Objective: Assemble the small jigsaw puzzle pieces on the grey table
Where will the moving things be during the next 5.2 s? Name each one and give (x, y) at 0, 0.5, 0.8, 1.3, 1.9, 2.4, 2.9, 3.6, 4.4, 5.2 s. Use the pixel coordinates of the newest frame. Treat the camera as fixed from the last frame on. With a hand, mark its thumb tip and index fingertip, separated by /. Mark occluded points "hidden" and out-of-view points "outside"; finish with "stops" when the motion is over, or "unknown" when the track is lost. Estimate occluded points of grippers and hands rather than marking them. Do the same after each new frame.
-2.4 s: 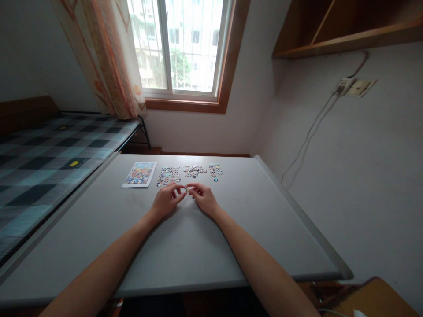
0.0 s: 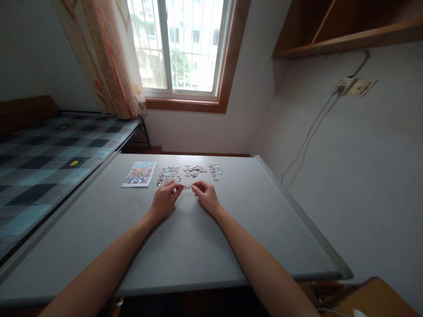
small light-coloured jigsaw piece: (188, 187) (186, 188) (187, 188) (225, 176) (222, 178) hidden hidden hidden (222, 176) (222, 176)
right hand: (192, 186)/(191, 188) (191, 188)/(189, 189) (191, 189)/(188, 189) (228, 176)/(225, 177) (225, 178)/(223, 176) (218, 182)/(217, 180) (218, 182)/(219, 179) (214, 179)/(212, 173) (191, 179)/(191, 175) (197, 177)/(196, 172)

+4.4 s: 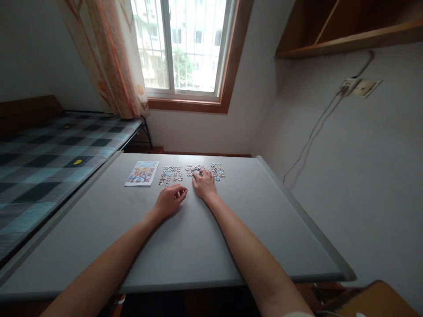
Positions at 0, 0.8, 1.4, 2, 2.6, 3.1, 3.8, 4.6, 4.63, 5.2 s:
small dark jigsaw piece: hidden hidden hidden hidden hidden (199, 177) (196, 176) (186, 183) stops
left hand: (186, 192)/(187, 194) (186, 192)/(187, 194) (186, 192)/(187, 193) (187, 192)/(187, 193) (186, 192)/(187, 193) (186, 192)/(188, 193) (186, 191)/(187, 191) (186, 188)/(185, 182) (186, 188)/(185, 181) (184, 187)/(184, 185)
right hand: (193, 179)/(193, 175) (199, 177)/(198, 171) (198, 177)/(198, 176) (198, 177)/(199, 176) (198, 178)/(198, 178) (197, 178)/(199, 177) (196, 178)/(197, 178) (188, 185)/(190, 183) stops

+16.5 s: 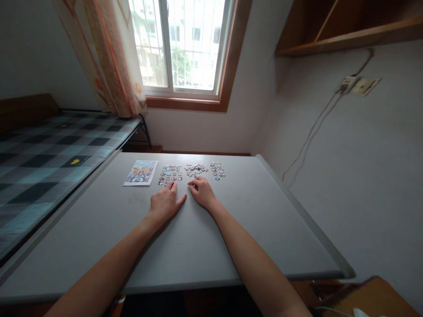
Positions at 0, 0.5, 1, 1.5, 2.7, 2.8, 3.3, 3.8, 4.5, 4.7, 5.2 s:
small dark blue jigsaw piece: hidden hidden (197, 180) (197, 180) (195, 181) (194, 181) (193, 182) (192, 181) (193, 180) (191, 185) (188, 190)
left hand: (185, 194)/(178, 186) (186, 196)/(184, 188) (183, 194)/(177, 193) (182, 193)/(176, 192) (187, 197)/(188, 192) stops
right hand: (191, 186)/(187, 186) (196, 183)/(195, 177) (193, 185)/(194, 177) (194, 184)/(194, 178) (196, 183)/(196, 181) (196, 183)/(197, 181) (196, 183)/(197, 183) (194, 183)/(193, 183) (196, 181)/(194, 181) (196, 184)/(192, 183) (192, 189)/(191, 189)

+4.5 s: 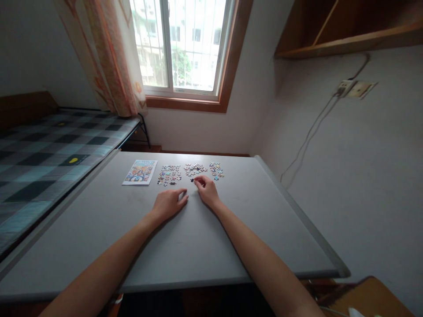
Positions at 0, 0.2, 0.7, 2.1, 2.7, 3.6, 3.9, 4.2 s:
small dark blue jigsaw piece: (192, 180) (191, 185) (187, 190) stops
right hand: (196, 181)/(193, 181) (195, 184)/(192, 183) (191, 189)/(190, 189) stops

